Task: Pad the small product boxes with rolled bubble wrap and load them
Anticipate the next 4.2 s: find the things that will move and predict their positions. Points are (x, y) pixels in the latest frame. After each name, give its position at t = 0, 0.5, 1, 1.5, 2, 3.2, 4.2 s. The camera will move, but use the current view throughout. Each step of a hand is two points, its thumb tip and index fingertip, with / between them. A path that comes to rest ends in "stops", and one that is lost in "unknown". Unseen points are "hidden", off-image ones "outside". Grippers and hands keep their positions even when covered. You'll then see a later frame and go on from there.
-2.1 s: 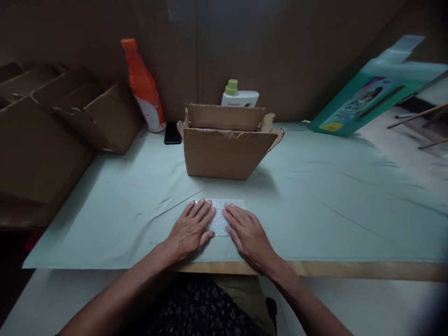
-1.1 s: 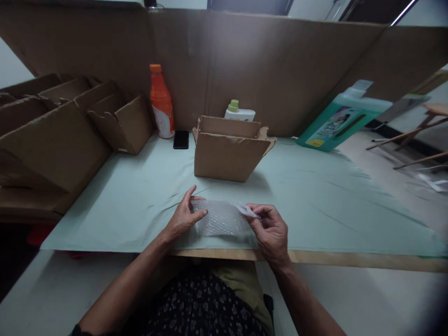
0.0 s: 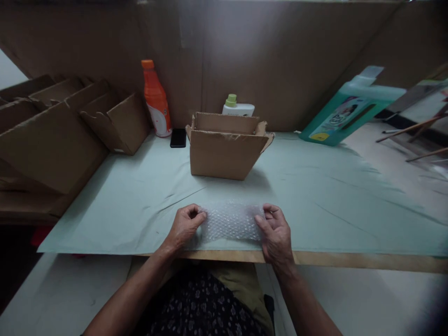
flat bubble wrap sheet: (231, 222) (229, 220) (227, 218) (229, 218) (226, 219) (233, 128) (233, 128)
left hand: (206, 212)/(202, 218) (204, 208)/(194, 190) (205, 219)/(210, 217) (208, 225)/(214, 222) (208, 228)/(214, 223) (214, 136)/(210, 140) unknown
right hand: (256, 213)/(261, 209) (250, 207)/(253, 202) (246, 223)/(240, 216) (246, 227)/(239, 220) (245, 228)/(239, 221) (249, 139)/(245, 145) (250, 140)/(252, 146)

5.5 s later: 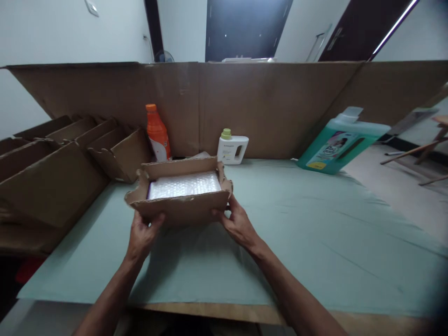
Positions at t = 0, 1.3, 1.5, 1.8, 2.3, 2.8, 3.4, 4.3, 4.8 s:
open cardboard box of tissue packs: (182, 198) (89, 191) stops
flat bubble wrap sheet: (184, 186) (70, 182) (70, 184) (70, 184) (70, 184) (70, 184) (70, 184) (70, 184) (73, 189)
left hand: (169, 206)/(159, 195) (98, 218)/(67, 215) unknown
right hand: (215, 204)/(219, 185) (119, 210)/(117, 193) (121, 215)/(115, 206) (153, 221)/(152, 212) (225, 205)/(225, 196) (225, 205)/(225, 195) (225, 204)/(225, 195) (164, 187)/(161, 182) (89, 179)/(90, 175)

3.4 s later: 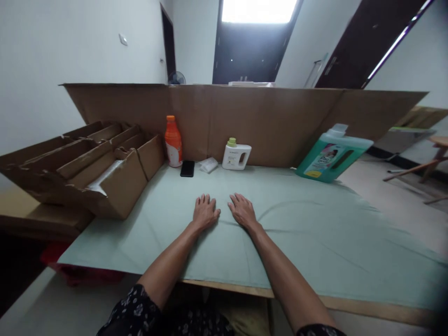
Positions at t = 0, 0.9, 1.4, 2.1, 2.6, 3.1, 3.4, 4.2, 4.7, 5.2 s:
flat bubble wrap sheet: (105, 176) (105, 176) (107, 179) (190, 152) (175, 147) stops
small bubble wrap roll: hidden hidden (142, 145) (142, 145) (144, 143) (147, 141) (191, 140) (184, 162) stops
left hand: (219, 211)/(215, 202) (216, 271)/(216, 253) (222, 256)/(224, 239) (180, 199)/(182, 194) (182, 202)/(183, 199) (180, 202)/(183, 199) (179, 203)/(183, 199) (183, 201)/(183, 200) stops
right hand: (230, 204)/(230, 197) (178, 185)/(176, 181) (119, 173)/(118, 170) (190, 134)/(196, 130) (141, 150)/(142, 150) (144, 138)/(143, 137) (193, 137)/(191, 137) (116, 134)/(117, 133) (112, 139)/(110, 142) (117, 139)/(109, 136)

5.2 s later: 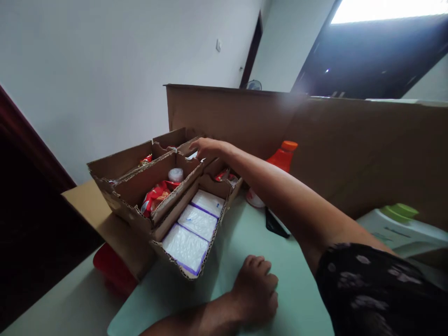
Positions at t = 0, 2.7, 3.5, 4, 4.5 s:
long curled bubble wrap strip: (176, 175) (327, 187) (355, 257) (377, 312) (377, 312)
bubble wrap roll: hidden hidden hidden (179, 135) (332, 208)
right hand: (199, 159)/(189, 152) (343, 197)/(351, 197) (160, 166)/(158, 166) (195, 136)/(190, 131) (340, 212)/(344, 217)

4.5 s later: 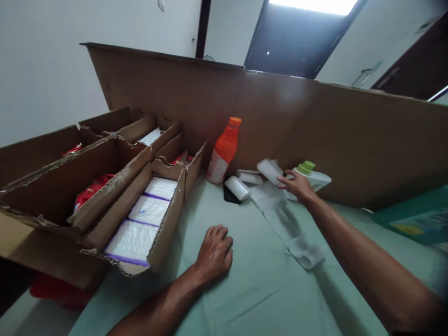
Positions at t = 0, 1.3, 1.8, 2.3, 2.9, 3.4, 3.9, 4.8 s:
long curled bubble wrap strip: (294, 238) (294, 238) (294, 238) (294, 238) (294, 238) (293, 240) (282, 211) (277, 209)
loose bubble wrap roll: hidden hidden hidden (127, 112) (285, 162) (283, 189) stops
right hand: (276, 173)/(278, 176) (112, 132)/(117, 127) (128, 137)/(129, 134) (126, 110)/(127, 109) (288, 170)/(288, 172) (311, 269)/(302, 246) (308, 225)/(299, 220) (306, 232)/(300, 226)

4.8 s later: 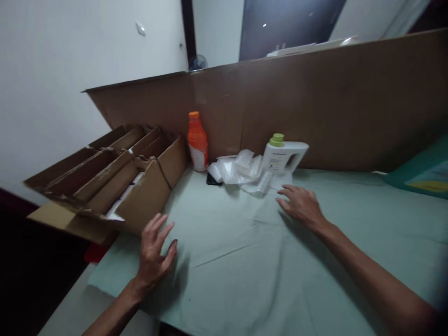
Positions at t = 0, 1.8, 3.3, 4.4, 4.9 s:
open cardboard box of tissue packs: (130, 198) (187, 230) (253, 203) (253, 206) (254, 211)
flat bubble wrap sheet: (231, 172) (231, 172) (286, 149) (291, 299) (291, 299)
long curled bubble wrap strip: (260, 184) (260, 184) hidden hidden (392, 246)
left hand: (172, 236)/(173, 221) (171, 258)/(169, 237) (206, 217)/(211, 212) (212, 216)/(211, 219) (207, 213)/(206, 210)
right hand: (278, 197)/(275, 194) (224, 253)/(224, 216) (302, 143)/(302, 139) (305, 211)/(308, 207) outside

